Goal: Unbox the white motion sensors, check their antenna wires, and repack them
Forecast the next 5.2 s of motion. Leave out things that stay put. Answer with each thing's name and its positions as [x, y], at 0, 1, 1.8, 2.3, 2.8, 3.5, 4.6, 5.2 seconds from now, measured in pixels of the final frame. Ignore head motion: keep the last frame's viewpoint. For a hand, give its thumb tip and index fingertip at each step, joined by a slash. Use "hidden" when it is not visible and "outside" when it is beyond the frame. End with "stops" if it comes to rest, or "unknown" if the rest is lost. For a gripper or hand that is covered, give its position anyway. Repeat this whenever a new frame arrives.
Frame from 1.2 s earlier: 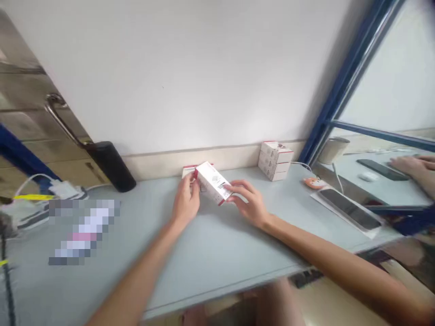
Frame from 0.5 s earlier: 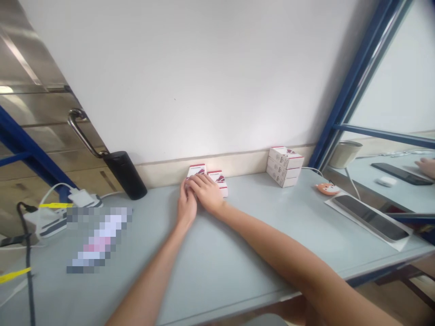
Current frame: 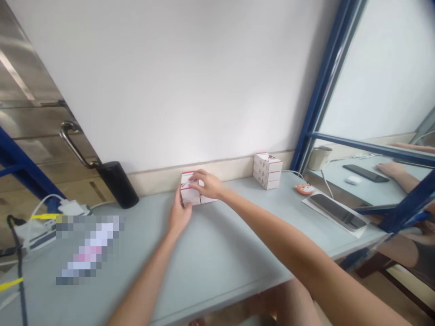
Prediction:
white and red detector box: [273, 162] [257, 161] [231, 216] [234, 221] [241, 232] [233, 204] [230, 207] [228, 198]
white motion sensor with antenna: hidden hidden hidden hidden hidden [231, 203] hidden [242, 187]
clear plastic bag: hidden hidden hidden hidden hidden [231, 203] hidden [245, 184]
left hand: [190, 200]/[181, 184] [209, 207]/[211, 200] [225, 213]/[225, 209] [226, 225]/[230, 210] unknown
right hand: [191, 186]/[190, 182] [258, 165]/[260, 157] [239, 189]/[232, 197] [234, 201]/[229, 203] [235, 203]/[231, 209] [249, 205]/[230, 197] [235, 201]/[231, 203] [247, 178]/[247, 181]

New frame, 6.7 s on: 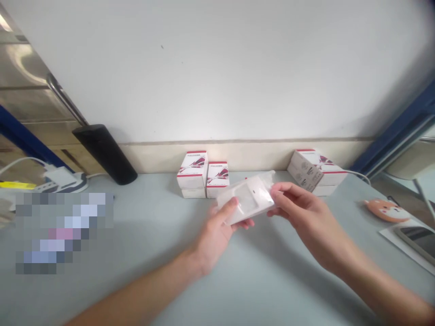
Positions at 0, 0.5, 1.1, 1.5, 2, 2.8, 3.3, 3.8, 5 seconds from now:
white motion sensor with antenna: [245, 200] [255, 199] [251, 205] [250, 208] [252, 211] [251, 215] [239, 216] [244, 243] [232, 238]
clear plastic bag: [251, 197] [289, 165] [301, 155] [296, 161] [294, 172] [276, 174] stops
left hand: [236, 196]/[245, 194] [242, 201]/[249, 195] [242, 212]/[252, 194] [243, 213]/[252, 196] [246, 214]/[249, 195] [246, 224]/[248, 202] [241, 223]/[236, 197] [238, 218]/[253, 218] [226, 224]/[246, 229]
right hand: [274, 189]/[267, 191] [318, 158]/[314, 165] [294, 168]/[291, 165] [293, 172]/[297, 161] [285, 179]/[279, 172] [280, 180]/[274, 172] [279, 184]/[266, 178] [259, 204]/[265, 229] [361, 137]/[347, 154]

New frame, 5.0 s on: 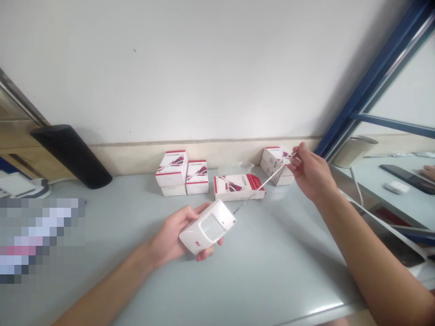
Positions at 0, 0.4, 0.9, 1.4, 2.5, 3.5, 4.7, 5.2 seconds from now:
white motion sensor with antenna: [207, 227] [208, 229] [206, 231] [203, 225] [195, 216] [200, 221] [213, 234] [215, 239]
clear plastic bag: [239, 170] [239, 170] [239, 170] [239, 170] [237, 158] [239, 186] [245, 188] [242, 193]
left hand: [202, 215]/[220, 219] [198, 219]/[218, 216] [198, 220]/[218, 216] [197, 213]/[212, 208] [190, 208]/[205, 205] [192, 213]/[210, 204] [203, 226]/[229, 210] [206, 228]/[227, 203]
right hand: [301, 138]/[295, 151] [299, 141]/[295, 155] [292, 149]/[290, 153] [257, 175]/[253, 178] [250, 152]/[249, 154] [257, 166]/[256, 174] [265, 161]/[263, 171] [258, 165]/[256, 174]

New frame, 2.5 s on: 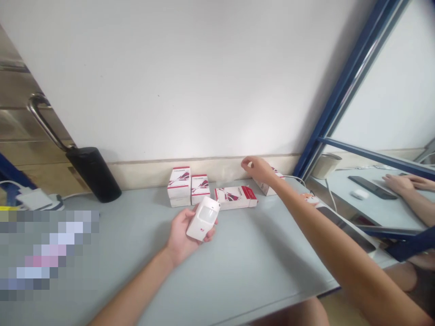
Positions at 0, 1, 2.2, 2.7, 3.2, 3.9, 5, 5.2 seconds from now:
white motion sensor with antenna: [203, 219] [209, 222] [219, 232] [220, 236] [220, 232] [216, 229] [213, 227] [212, 226]
clear plastic bag: [235, 172] [238, 194] [242, 195] [240, 198] stops
left hand: [200, 213]/[211, 210] [203, 215]/[216, 208] [212, 225]/[230, 213] [214, 227]/[227, 209] [213, 223]/[225, 204] [209, 218]/[229, 210] [206, 217]/[226, 213] [205, 217]/[223, 213]
right hand: [244, 167]/[243, 168] [250, 178]/[250, 185] [255, 175]/[255, 182] [251, 178]/[250, 185] [254, 176]/[254, 183] [252, 177]/[253, 184] [253, 175]/[253, 184] [250, 178]/[250, 185]

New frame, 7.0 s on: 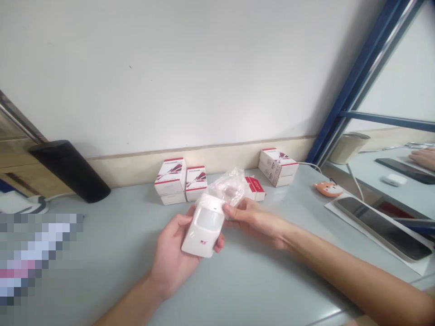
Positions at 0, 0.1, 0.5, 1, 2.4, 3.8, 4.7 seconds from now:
white motion sensor with antenna: [205, 225] [205, 225] [218, 217] [217, 217] [219, 214] [201, 203] [216, 210]
clear plastic bag: [228, 187] [228, 187] [227, 189] [226, 196] [219, 207] [199, 202] [216, 209]
left hand: [197, 216]/[211, 212] [199, 217]/[213, 212] [210, 216]/[215, 204] [210, 218]/[207, 199] [215, 231]/[216, 209] [191, 197]/[196, 187] [216, 222]/[211, 201]
right hand: [224, 208]/[214, 206] [222, 211]/[213, 208] [220, 213]/[218, 197] [220, 221]/[216, 199] [221, 240]/[213, 219] [225, 205]/[229, 200] [235, 193]/[230, 182]

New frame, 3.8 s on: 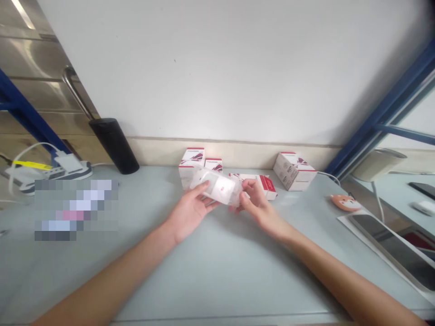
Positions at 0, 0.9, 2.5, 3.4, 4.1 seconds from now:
white and red detector box: [254, 186] [254, 186] [254, 186] [235, 201] [234, 204]
white motion sensor with antenna: [219, 188] [231, 198] [228, 192] [265, 158] [249, 168]
clear plastic bag: [217, 187] [231, 197] [226, 189] [264, 154] [250, 164]
left hand: [211, 181]/[215, 174] [230, 208]/[227, 189] [213, 174]/[221, 189] [231, 178]/[236, 184] [226, 182]/[233, 187]
right hand: [242, 193]/[244, 191] [251, 186]/[247, 176] [237, 218]/[233, 174] [274, 171]/[277, 154] [261, 181]/[262, 172]

